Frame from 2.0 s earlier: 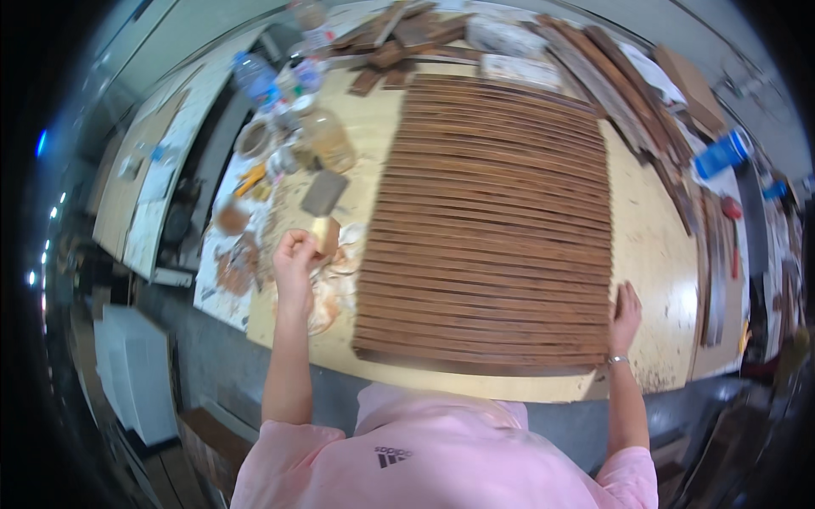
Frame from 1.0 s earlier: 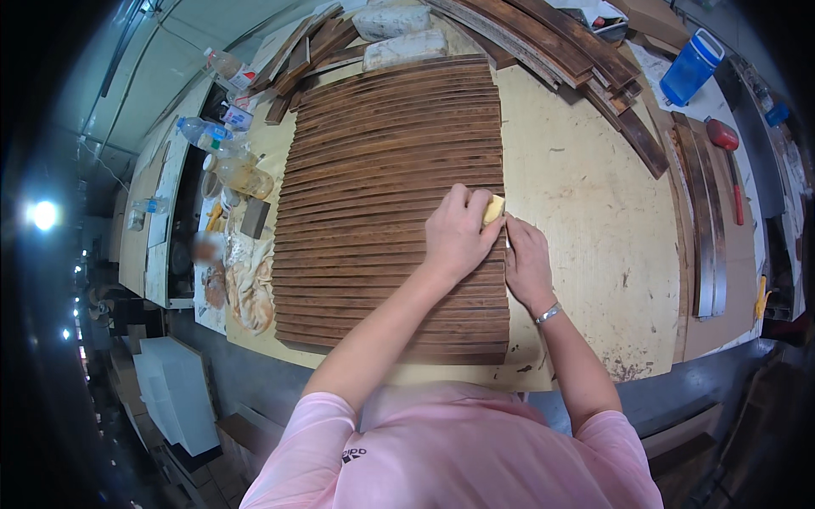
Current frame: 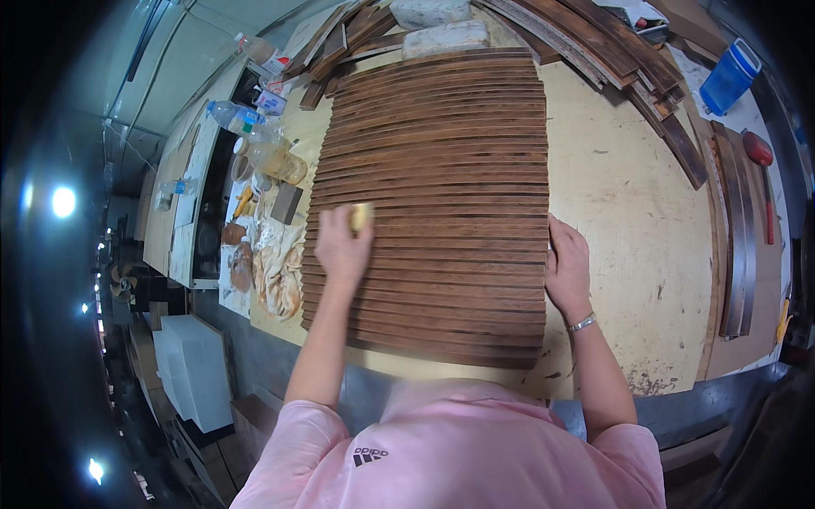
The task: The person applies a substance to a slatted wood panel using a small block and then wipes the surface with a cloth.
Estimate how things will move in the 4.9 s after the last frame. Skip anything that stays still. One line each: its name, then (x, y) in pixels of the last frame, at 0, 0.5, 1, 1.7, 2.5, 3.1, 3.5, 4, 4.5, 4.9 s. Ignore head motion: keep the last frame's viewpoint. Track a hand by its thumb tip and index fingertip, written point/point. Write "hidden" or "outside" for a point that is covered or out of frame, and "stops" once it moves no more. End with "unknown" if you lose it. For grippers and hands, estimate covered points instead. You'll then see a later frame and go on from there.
small yellow sponge block: (359, 218) (364, 221) (361, 231) (302, 237) (407, 210) (529, 159) (538, 173) (504, 138) (499, 141) (302, 175)
left hand: (365, 221)/(351, 211) (367, 229)/(356, 215) (362, 239)/(352, 226) (310, 238)/(297, 233) (412, 219)/(398, 206) (523, 155)/(520, 150) (536, 185)/(534, 166) (507, 144)/(499, 132) (506, 148)/(493, 133) (311, 177)/(298, 172)

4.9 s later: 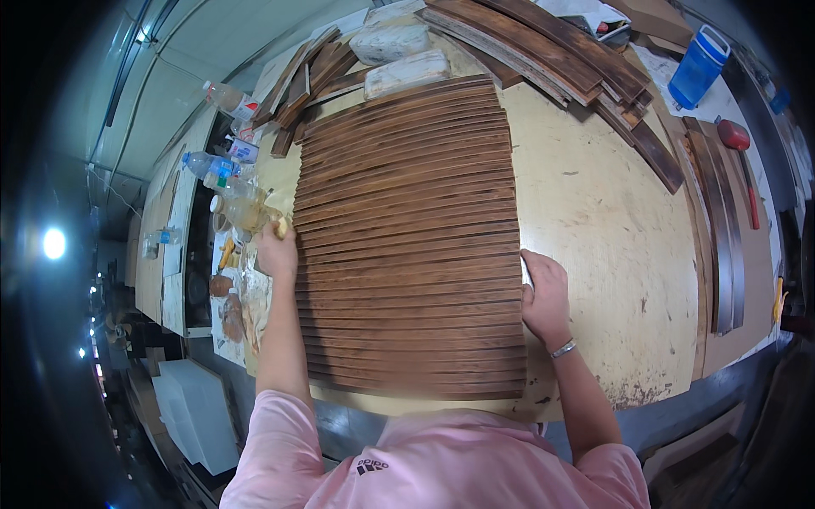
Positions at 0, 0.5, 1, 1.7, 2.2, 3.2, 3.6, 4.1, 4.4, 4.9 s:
small yellow sponge block: (280, 225) (439, 204) (317, 225) (363, 218) (407, 208) (476, 187) (509, 188) (483, 186) (507, 173) (384, 211)
left hand: (289, 227)/(277, 223) (442, 212)/(433, 195) (322, 230)/(310, 217) (353, 231)/(356, 209) (396, 221)/(418, 201) (467, 193)/(484, 186) (493, 197)/(513, 192) (472, 194)/(490, 184) (503, 188)/(517, 177) (372, 220)/(384, 207)
right hand: (531, 286)/(525, 250) (536, 286)/(530, 251) (535, 282)/(532, 251) (541, 283)/(536, 250) (536, 235)/(527, 204) (535, 232)/(530, 207) (537, 232)/(532, 208) (537, 231)/(534, 207) (540, 231)/(536, 206) (548, 229)/(541, 204)

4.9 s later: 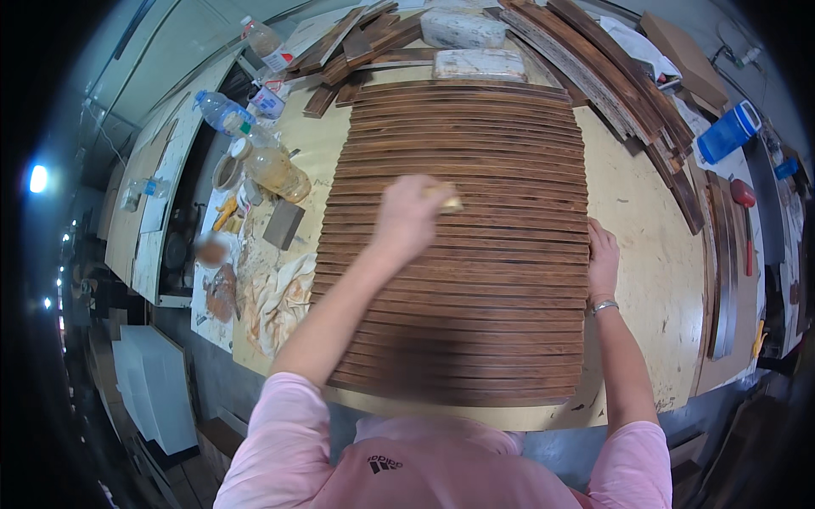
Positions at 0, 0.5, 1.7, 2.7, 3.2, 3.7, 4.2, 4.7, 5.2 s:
small yellow sponge block: (447, 199) (402, 219) (310, 230) (348, 233) (436, 235) (580, 224) (525, 156) (544, 160) (529, 154)
left hand: (430, 206)/(450, 194) (381, 226)/(402, 215) (326, 238)/(320, 221) (343, 245)/(353, 230) (424, 246)/(438, 231) (570, 233)/(581, 221) (518, 153)/(537, 151) (531, 155)/(549, 153) (514, 153)/(534, 150)

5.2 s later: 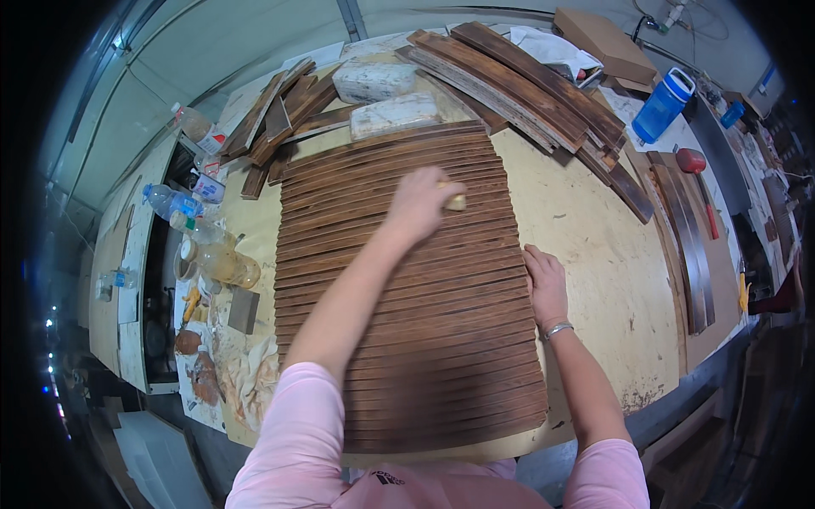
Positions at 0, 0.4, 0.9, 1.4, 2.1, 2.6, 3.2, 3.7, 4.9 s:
small yellow sponge block: (453, 197) (262, 244) (351, 226) (413, 209) (408, 211) (292, 251) (447, 213) (384, 222) (457, 195)
left hand: (438, 201)/(458, 192) (255, 248)/(266, 231) (335, 229)/(352, 216) (406, 217)/(412, 202) (404, 220)/(399, 205) (289, 260)/(283, 247) (437, 221)/(443, 208) (370, 230)/(379, 220) (453, 204)/(458, 189)

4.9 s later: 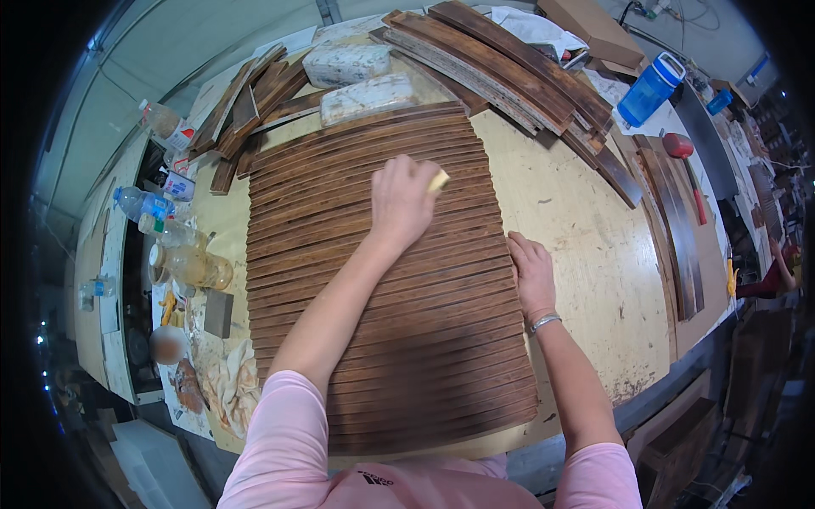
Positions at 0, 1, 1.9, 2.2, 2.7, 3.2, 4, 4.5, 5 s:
small yellow sponge block: (437, 181) (431, 204) (268, 242) (317, 240) (324, 240) (324, 240) (223, 265) (238, 364) (188, 396)
white-capped bottle of amber liquid: (195, 267) (195, 267) (195, 267) (195, 267) (201, 253) (188, 245) stops
left hand: (433, 190)/(438, 174) (415, 213)/(426, 201) (272, 250)/(263, 239) (311, 246)/(295, 237) (229, 258)/(203, 260) (263, 239)/(252, 232) (229, 271)/(221, 267) (225, 378)/(225, 369) (193, 402)/(186, 403)
right hand: (514, 264)/(509, 239) (515, 263)/(509, 238) (522, 258)/(515, 236) (525, 257)/(514, 234) (534, 247)/(525, 229) (532, 248)/(525, 232) (532, 251)/(521, 230) (532, 234)/(526, 216) (571, 374)/(584, 329)

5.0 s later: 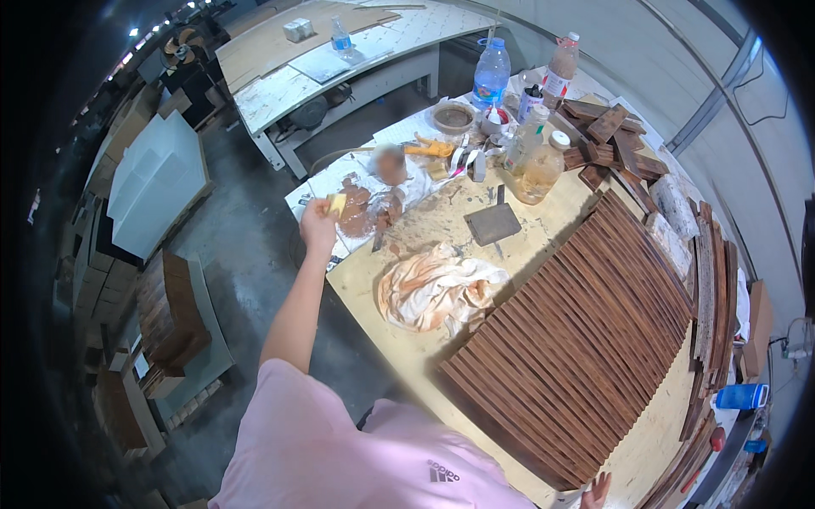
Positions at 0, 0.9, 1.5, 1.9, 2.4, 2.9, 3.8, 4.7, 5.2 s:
small yellow sponge block: (335, 205) (342, 201) (383, 219) (490, 258) (554, 261) (661, 315) (679, 339) (668, 323) (645, 275)
left hand: (334, 214)/(327, 206) (340, 211)/(336, 202) (374, 193)/(390, 195) (486, 262)/(489, 246) (547, 266)/(567, 254) (656, 311)/(672, 314) (679, 334)/(687, 338) (664, 320)/(673, 311) (643, 278)/(651, 268)
right hand: (587, 487)/(609, 472) (559, 485)/(589, 471) (554, 485)/(582, 474) (537, 479)/(572, 474) (527, 481)/(568, 470) (519, 481)/(561, 474) (640, 412)/(655, 400) (655, 354)/(665, 340) (656, 354)/(664, 342)

